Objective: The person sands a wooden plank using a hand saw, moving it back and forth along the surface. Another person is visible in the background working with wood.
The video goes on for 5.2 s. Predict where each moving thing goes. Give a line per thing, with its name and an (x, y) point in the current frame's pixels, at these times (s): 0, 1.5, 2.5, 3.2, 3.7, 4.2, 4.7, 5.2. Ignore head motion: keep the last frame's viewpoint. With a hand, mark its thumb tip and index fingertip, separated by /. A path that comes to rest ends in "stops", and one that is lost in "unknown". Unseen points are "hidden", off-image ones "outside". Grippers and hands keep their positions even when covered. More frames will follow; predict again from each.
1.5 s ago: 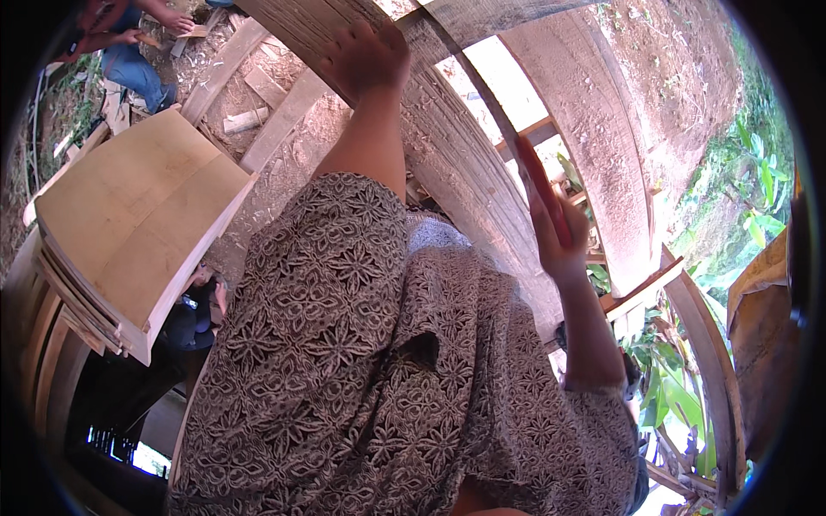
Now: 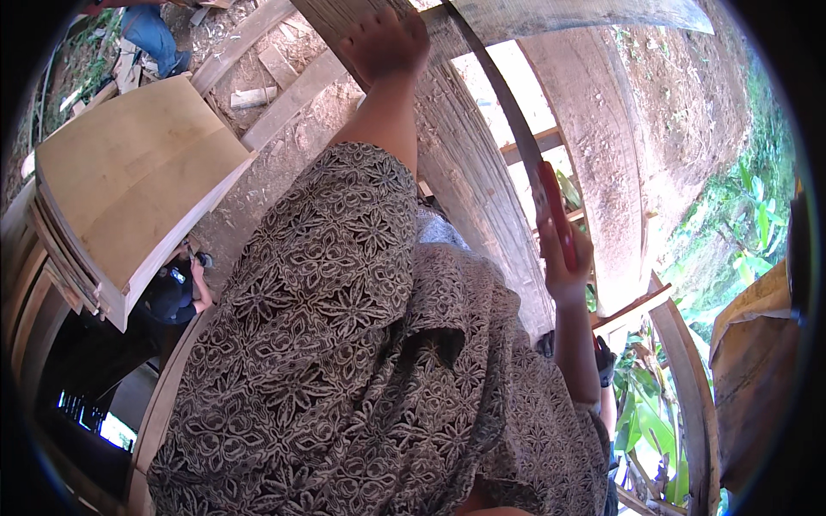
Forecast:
hand saw with red handle: (524, 135) (528, 155) (501, 86) (456, 7) (529, 152) (472, 34) (509, 102) (494, 70)
left hand: (406, 16)/(385, 18) (409, 14)/(388, 18) (417, 21)/(388, 19) (421, 37)/(400, 33) (416, 33)/(393, 27) (415, 33)/(391, 29) (422, 41)/(397, 33) (411, 31)/(391, 26)
right hand: (544, 225)/(543, 244) (543, 245)/(543, 265) (517, 144)/(516, 164) (446, 24)/(457, 40) (548, 245)/(549, 259) (486, 84)/(491, 108) (533, 173)/(534, 195) (509, 132)/(511, 156)

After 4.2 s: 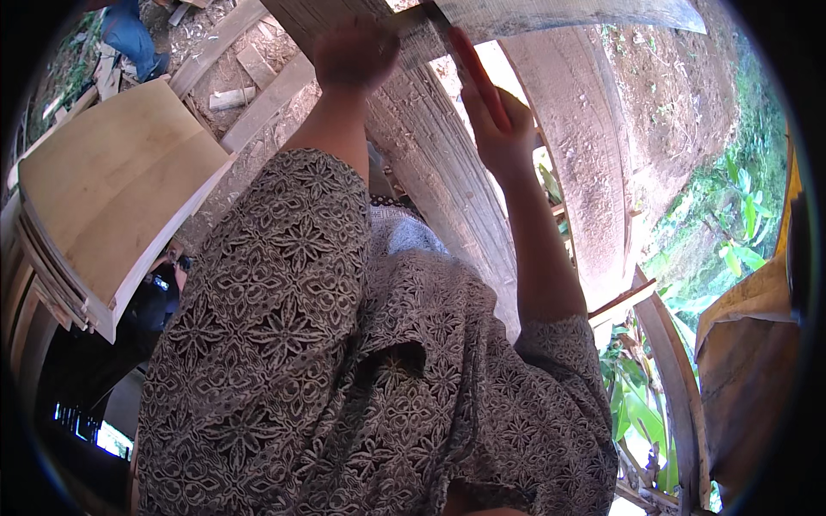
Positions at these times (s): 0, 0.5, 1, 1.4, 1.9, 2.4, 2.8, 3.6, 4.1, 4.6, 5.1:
hand saw with red handle: (452, 36) (489, 107) (474, 74) (487, 108) (483, 102) (456, 48) (473, 76) outside (491, 97) (468, 53) (440, 17)
narrow grey wooden plank: (542, 13) (533, 9) (544, 13) (529, 8) (536, 17) (540, 11) (545, 16) (539, 9) (533, 10) stops
right hand: (465, 90)/(470, 113) (512, 181)/(513, 203) (488, 139)/(490, 163) (507, 186)/(509, 204) (498, 174)/(500, 194) (470, 112)/(479, 133) (488, 143)/(493, 165) (447, 35)/(453, 55) (512, 170)/(513, 188) (489, 109)/(490, 126) (459, 69)/(466, 86)

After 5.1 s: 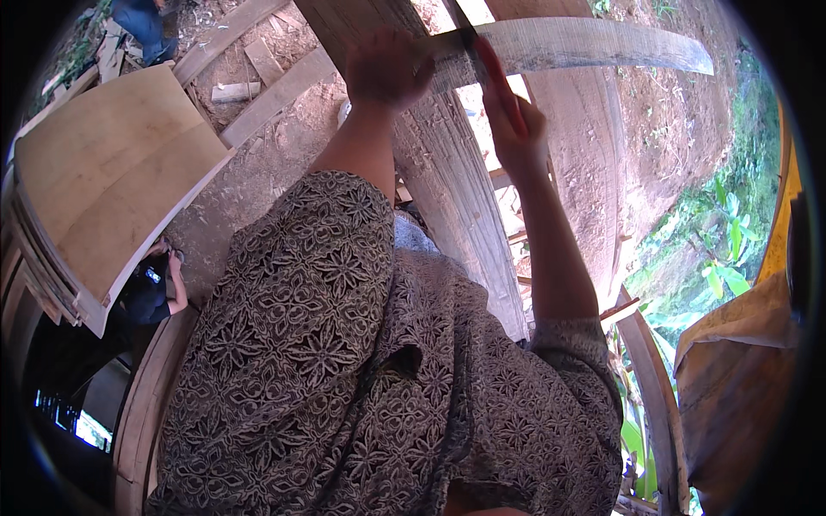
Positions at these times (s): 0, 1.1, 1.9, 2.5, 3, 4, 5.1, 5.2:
hand saw with red handle: (472, 41) outside (465, 0) (517, 147) (488, 70) (519, 152) (529, 196) (529, 194)
right hand: (485, 95)/(488, 111) (462, 21)/(464, 35) (468, 18)/(471, 19) (535, 229)/(532, 240) (500, 125)/(498, 146) (530, 225)/(528, 243) (540, 281)/(540, 297) (541, 274)/(539, 289)

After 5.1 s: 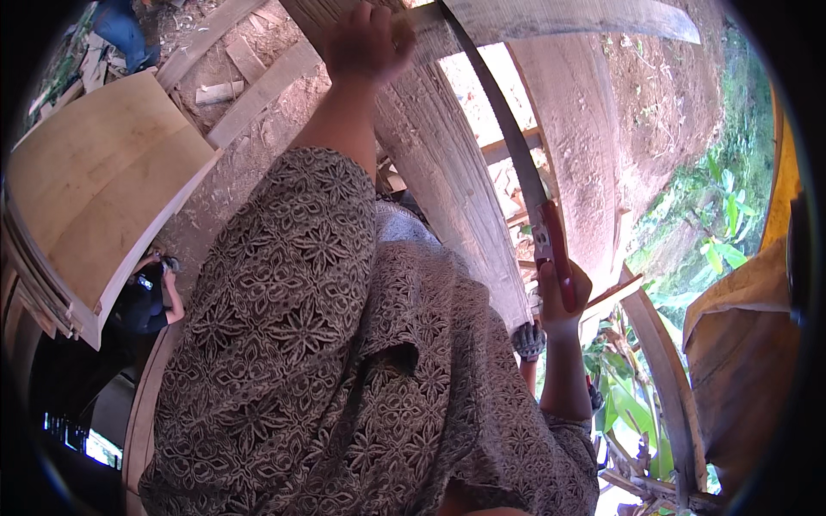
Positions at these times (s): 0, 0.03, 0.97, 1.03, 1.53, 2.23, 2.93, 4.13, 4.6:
hand saw with red handle: (525, 168) (525, 165) (508, 115) (492, 81) (496, 91) outside outside (468, 28) (480, 54)
narrow grey wooden plank: (542, 15) (544, 16) (539, 10) (544, 14) (549, 14) (548, 16) (551, 17) (556, 7) (544, 11)
left hand: (406, 25)/(384, 13) (409, 29)/(387, 18) (406, 29)/(379, 18) (412, 30)/(383, 19) (408, 23)/(382, 10) (421, 34)/(389, 15) (421, 34)/(387, 18) (410, 22)/(382, 13) (412, 31)/(384, 17)
right hand: (543, 255)/(543, 272) (543, 247)/(542, 264) (537, 206)/(531, 214) (516, 144)/(514, 163) (509, 158)/(507, 175) (465, 30)/(471, 54) (471, 44)/(476, 66) (489, 93)/(489, 107) (501, 116)/(505, 143)

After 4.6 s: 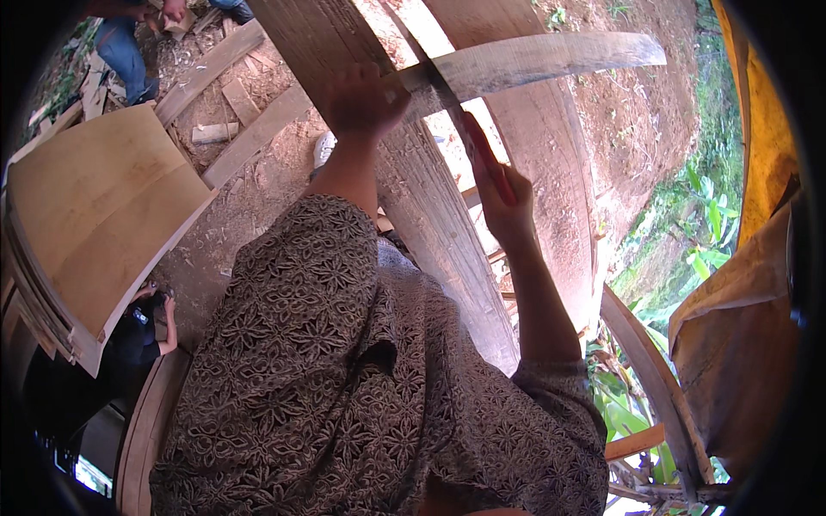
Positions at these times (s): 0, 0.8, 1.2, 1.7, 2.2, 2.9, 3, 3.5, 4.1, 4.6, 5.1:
hand saw with red handle: (457, 111) (476, 147) (436, 65) (460, 115) (486, 160) (432, 55) (459, 108) (446, 89) (502, 219) (422, 41) (494, 192)
right hand: (476, 166)/(481, 189) (491, 200)/(495, 219) (458, 108)/(458, 124) (480, 162)/(483, 184) (504, 221)/(502, 236) (443, 91)/(449, 111) (477, 159)/(479, 179) (468, 134)/(469, 155) (516, 297)/(516, 311) (437, 76)/(440, 91) (506, 260)/(509, 275)

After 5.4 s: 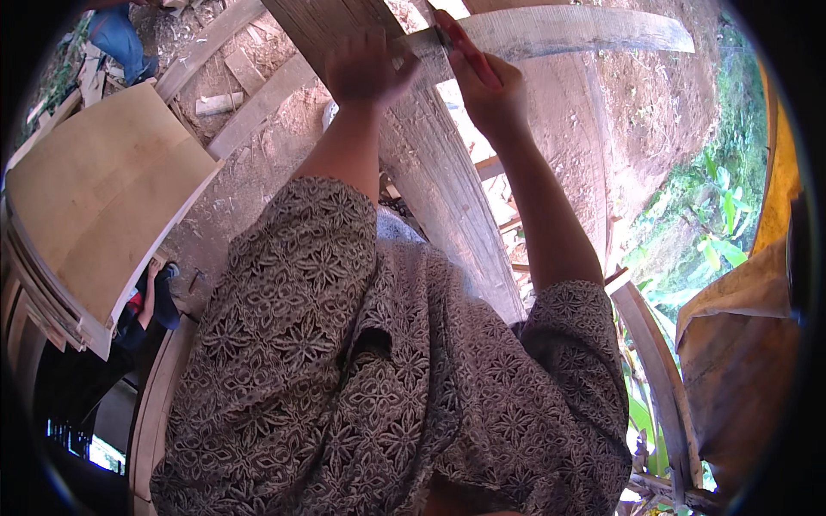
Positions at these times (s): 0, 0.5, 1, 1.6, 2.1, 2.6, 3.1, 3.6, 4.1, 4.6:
hand saw with red handle: (439, 21) (518, 174) (438, 25) (449, 34) (515, 158) (439, 16) (518, 169) (451, 44) (489, 115) (512, 131)
narrow grey wooden plank: (542, 30) (536, 39) (527, 29) (531, 35) (531, 34) (537, 36) (531, 38) (529, 34) (523, 24) (528, 30)
left hand: (409, 56)/(375, 38) (403, 40)/(370, 30) (409, 51)/(379, 40) (412, 58)/(381, 44) (404, 39)/(375, 31) (415, 58)/(383, 40) (407, 42)/(376, 33) (407, 50)/(384, 37) (401, 49)/(370, 36) (421, 70)/(393, 57)
right hand: (453, 62)/(460, 81) (543, 261)/(543, 277) (461, 62)/(462, 79) (476, 76)/(473, 82) (533, 235)/(527, 233) (436, 26)/(442, 24) (542, 245)/(535, 251) (466, 75)/(467, 93) (512, 171)/(506, 179) (544, 214)/(539, 219)

